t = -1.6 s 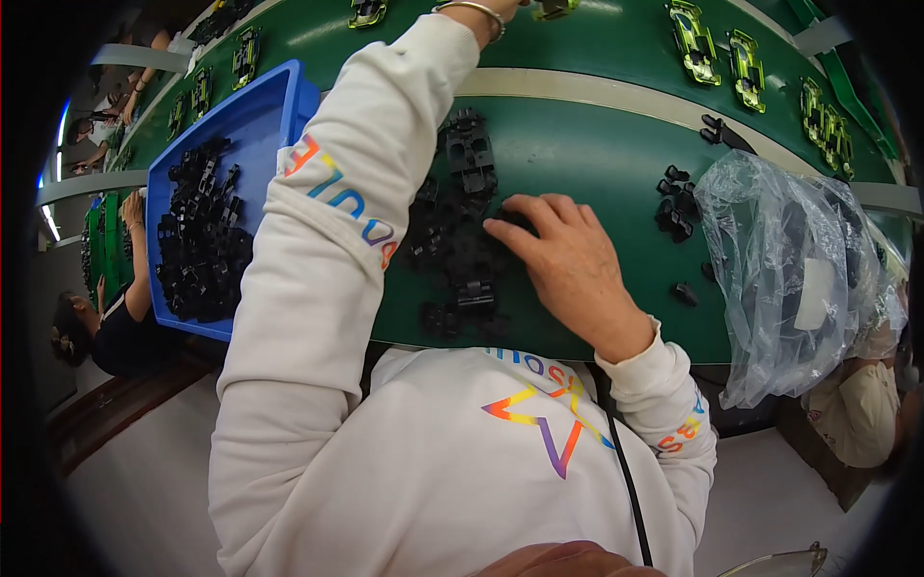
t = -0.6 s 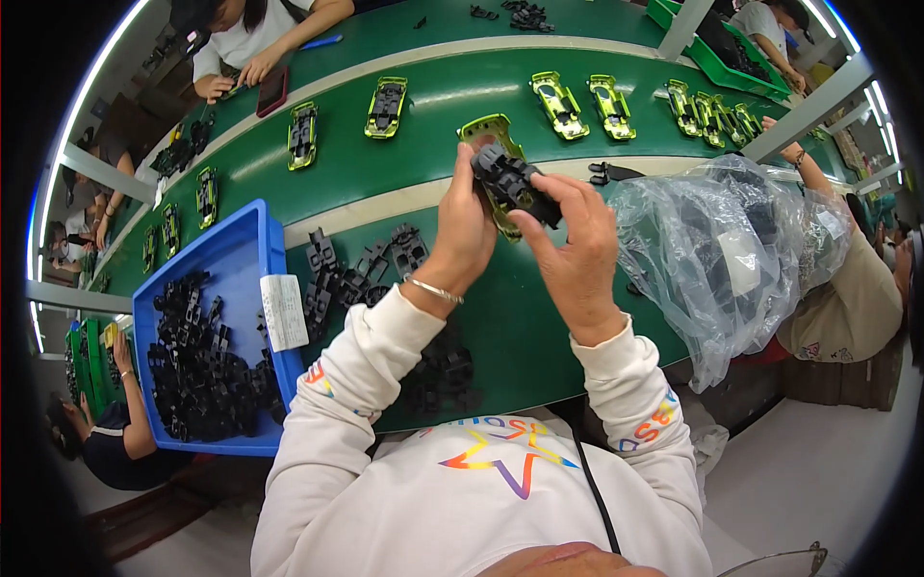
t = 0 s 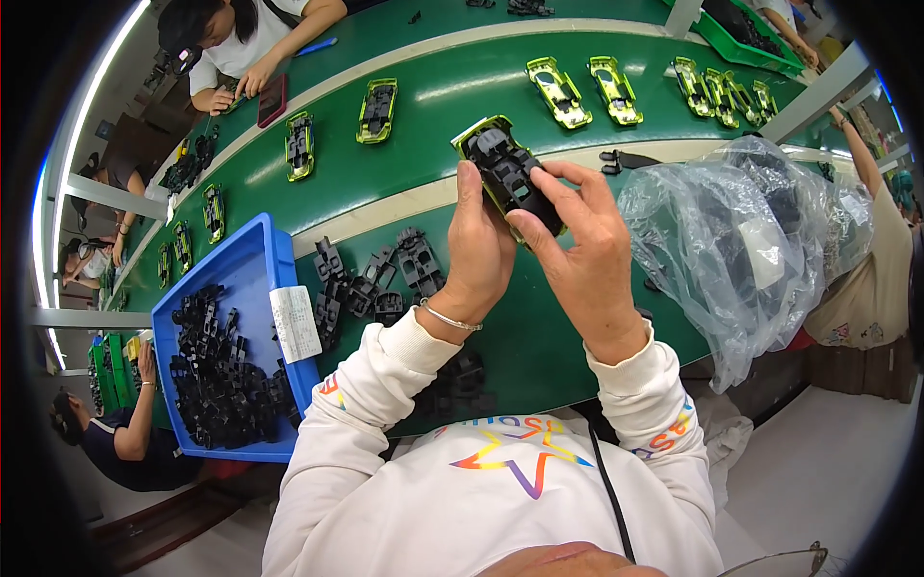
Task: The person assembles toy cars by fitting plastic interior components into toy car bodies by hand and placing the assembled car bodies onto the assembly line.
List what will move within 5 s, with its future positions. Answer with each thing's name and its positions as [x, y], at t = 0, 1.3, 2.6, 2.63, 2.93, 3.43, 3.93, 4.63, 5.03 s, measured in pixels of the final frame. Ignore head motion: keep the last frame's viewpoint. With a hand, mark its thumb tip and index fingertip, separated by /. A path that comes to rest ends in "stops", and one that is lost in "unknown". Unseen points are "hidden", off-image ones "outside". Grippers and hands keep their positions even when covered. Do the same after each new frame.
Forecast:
lime green toy car body: [505, 176] [509, 214] [519, 222] [520, 222] [528, 222] [530, 190] [495, 158] [474, 219] [501, 214]
black plastic car interior: [513, 176] [509, 201] [518, 210] [518, 210] [524, 210] [515, 186] [496, 164] [493, 192] [509, 192]
small black plastic part: [609, 162] [609, 162] [609, 162] [609, 162] [609, 162] [609, 162] [610, 173] [526, 202] [536, 209]
left hand: [458, 166]/[514, 156] [500, 193]/[520, 176] [511, 208]/[523, 189] [512, 209]/[525, 190] [517, 199]/[528, 181] [512, 172]/[515, 154] [478, 141]/[505, 149] [493, 183]/[491, 150] [525, 210]/[484, 143]
right hand: [518, 218]/[540, 175] [541, 242]/[537, 201] [558, 259]/[540, 222] [559, 259]/[541, 223] [565, 248]/[556, 215] [622, 172]/[624, 160] [619, 178]/[605, 164] [537, 187]/[530, 184] [541, 201]/[543, 191]

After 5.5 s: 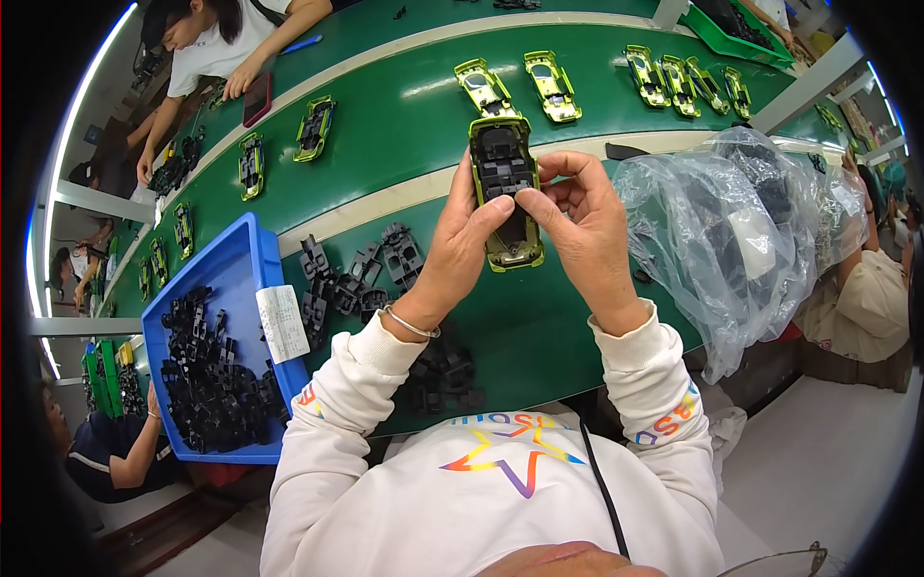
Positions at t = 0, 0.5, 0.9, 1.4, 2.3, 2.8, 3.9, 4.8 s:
lime green toy car body: [505, 193] [465, 153] [387, 94] [355, 117] stops
lime green toy car body: [485, 89] [485, 89] [485, 89] [485, 89] [440, 170] [436, 193] [477, 200] [481, 176]
black plastic car interior: [504, 179] [465, 145] [387, 93] [377, 97] [344, 115] stops
black plastic car interior: hidden hidden hidden [525, 288] [519, 258] [546, 251] [482, 185] [474, 176]
left hand: [510, 201]/[489, 139] [463, 158]/[469, 135] [385, 91]/[388, 86] [471, 81]/[444, 77] [429, 139]/[446, 130] [415, 132]/[462, 134] [436, 174]/[486, 161] [451, 175]/[484, 160]
right hand: [522, 194]/[539, 167] [519, 185]/[518, 164] [452, 339]/[432, 288] [547, 273]/[537, 236] [508, 261]/[518, 239] [544, 284]/[556, 239] [492, 223]/[503, 182] [492, 220]/[496, 187]

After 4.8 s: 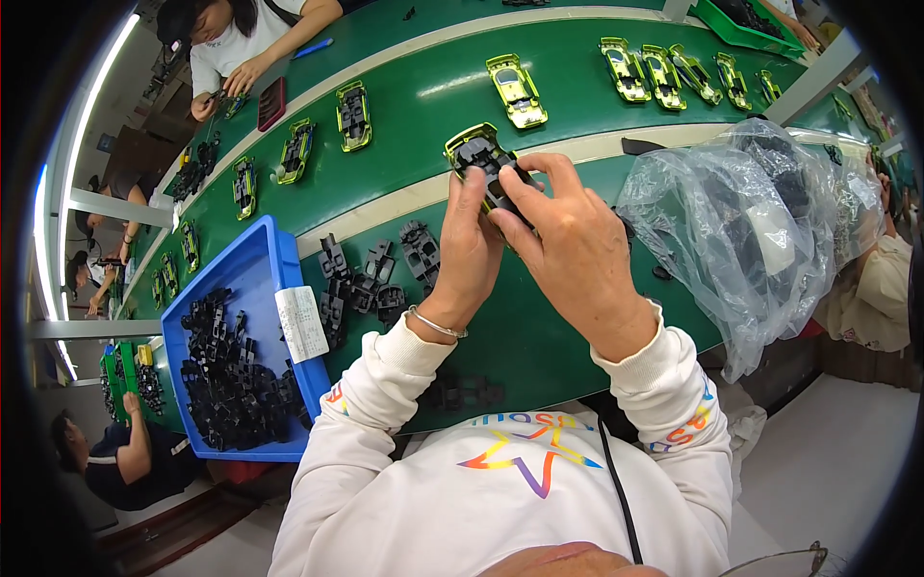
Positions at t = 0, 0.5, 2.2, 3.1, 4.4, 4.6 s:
lime green toy car body: [488, 173] [504, 180] [488, 189] [484, 186] [505, 190] [505, 187]
black plastic car interior: [491, 173] [500, 175] [487, 187] [462, 185] [501, 177] [502, 174]
left hand: [468, 173]/[501, 157] [504, 186]/[514, 154] [497, 178]/[482, 150] [498, 206]/[464, 140] [505, 193]/[498, 142] [505, 193]/[496, 143]
right hand: [509, 217]/[513, 184] [525, 230]/[526, 181] [526, 180]/[516, 154] [527, 185]/[524, 185] [537, 187]/[542, 190] [526, 188]/[531, 177]

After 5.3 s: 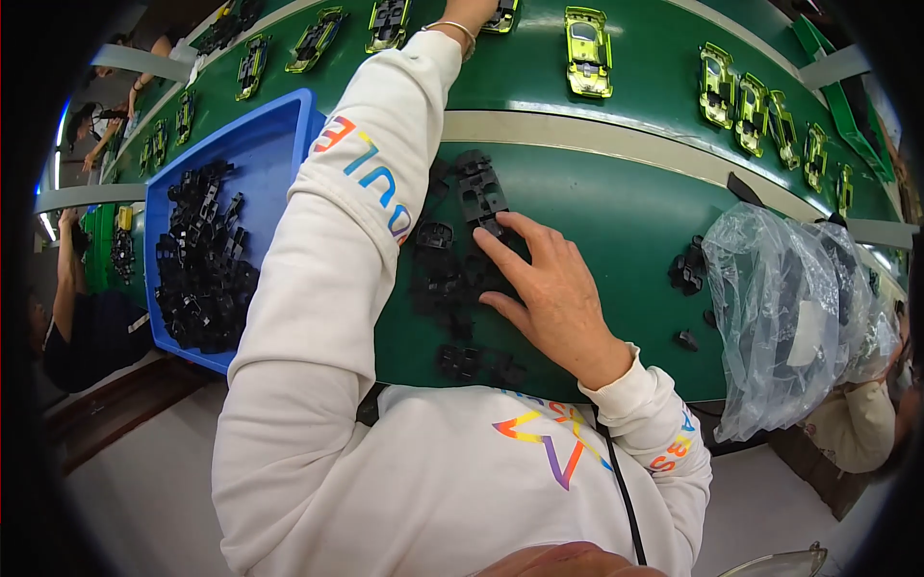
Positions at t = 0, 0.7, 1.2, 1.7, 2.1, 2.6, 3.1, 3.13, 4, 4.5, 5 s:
lime green toy car body: [588, 52] [580, 52] [596, 91] [655, 166] [656, 176] [647, 172] [632, 175] [632, 175] [608, 141] [635, 187] [635, 178]
black plastic car interior: [481, 192] [605, 188] [673, 189] [646, 155] [647, 161] [643, 155] [628, 160] [628, 160] [596, 130] [629, 177] [633, 168]
small black plastic part: hidden hidden hidden hidden hidden hidden hidden hidden [684, 273] [665, 199] [672, 215]
left hand: outside [571, 33]/[557, 30] [574, 50]/[591, 51] [592, 76]/[647, 107] [586, 79]/[648, 117] [585, 84]/[645, 103] [611, 139]/[631, 116] [612, 140]/[632, 117] [599, 103]/[607, 96] [635, 132]/[638, 141] [640, 133]/[641, 133]
right hand: [505, 286]/[498, 239] [597, 214]/[616, 177] [657, 228]/[687, 195] [630, 193]/[665, 159] [629, 209]/[661, 162] [625, 208]/[654, 166] [651, 222]/[649, 178] [652, 221]/[650, 178] [685, 289]/[698, 270] [657, 225]/[677, 193] [675, 205]/[680, 182]

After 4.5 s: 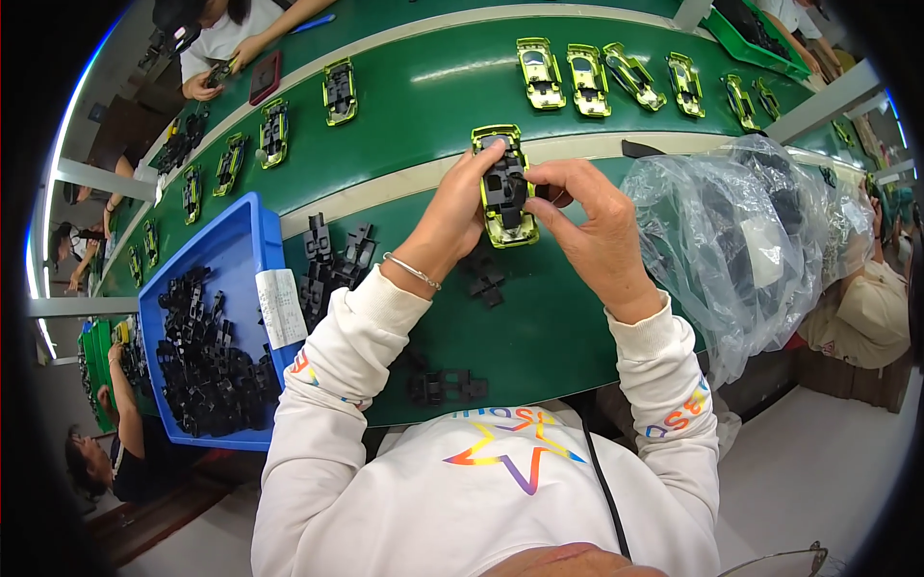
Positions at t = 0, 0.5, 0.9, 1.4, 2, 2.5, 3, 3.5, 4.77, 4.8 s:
lime green toy car body: [505, 185] [499, 176] [492, 169] [509, 169] [510, 171] [373, 95] [337, 91] stops
lime green toy car body: [540, 74] [540, 74] [540, 74] [540, 74] [540, 74] [540, 74] [540, 74] [445, 92] [493, 168] [492, 168]
black plastic car interior: [504, 180] [499, 170] [491, 161] [504, 155] [509, 159] [372, 92] [337, 89] stops
black plastic car interior: [484, 278] [484, 278] [484, 278] [484, 278] [484, 278] [484, 278] [511, 235] [524, 232] [491, 153] [491, 153]
small black plastic part: [528, 182] [547, 193] [518, 190] [525, 187] hidden hidden hidden hidden hidden hidden
left hand: [498, 142]/[509, 148] [496, 140]/[504, 140] [487, 142]/[491, 132] [517, 179]/[506, 127] [508, 174]/[512, 120] [373, 88]/[370, 76] [458, 66]/[442, 49] [440, 77]/[446, 72] [485, 152]/[490, 138] [487, 151]/[492, 136]
right hand: [535, 207]/[534, 171] [542, 183]/[546, 163] [524, 170]/[531, 168] [533, 163]/[531, 161] [523, 172]/[525, 165] [515, 261]/[523, 219] [515, 275]/[526, 216] [540, 265]/[550, 216] [525, 203]/[514, 166] [524, 204]/[514, 166]

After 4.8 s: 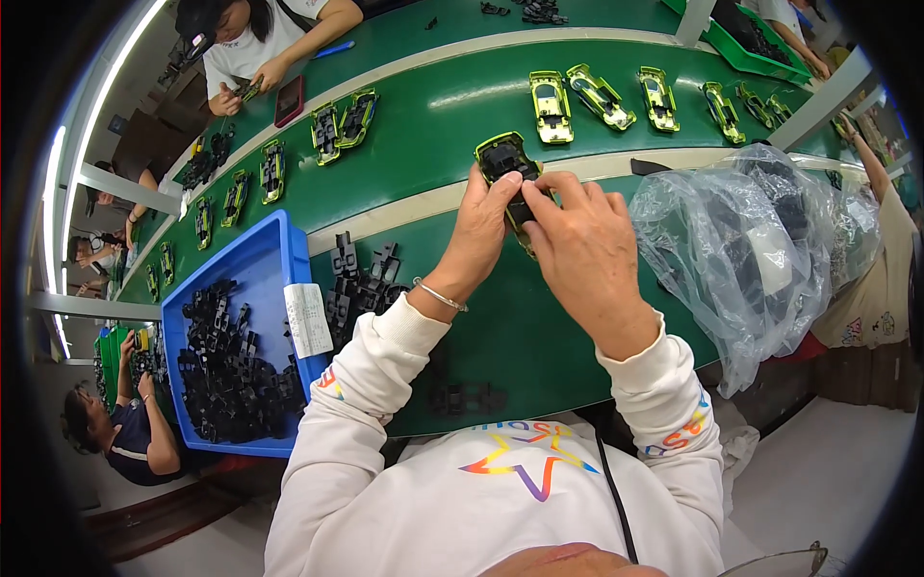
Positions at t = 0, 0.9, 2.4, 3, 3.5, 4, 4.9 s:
lime green toy car body: [511, 188] [547, 215] [518, 168] [492, 182] [495, 187] [492, 185] [507, 195]
black plastic car interior: [510, 176] [543, 213] [484, 162] [493, 178] [498, 187] stops
small black plastic part: hidden hidden [618, 236] [608, 265] [607, 255] [604, 256] [598, 258]
left hand: [506, 174]/[511, 160] [539, 193]/[548, 167] [479, 142]/[491, 134] [502, 154]/[503, 156] [497, 144]/[511, 152] [489, 150]/[494, 150] [487, 174]/[502, 173]
right hand: [542, 223]/[532, 188] [542, 168]/[546, 158] [633, 239]/[629, 226] [613, 277]/[610, 252] [607, 263]/[604, 241] [506, 193]/[516, 173] [603, 272]/[604, 254]

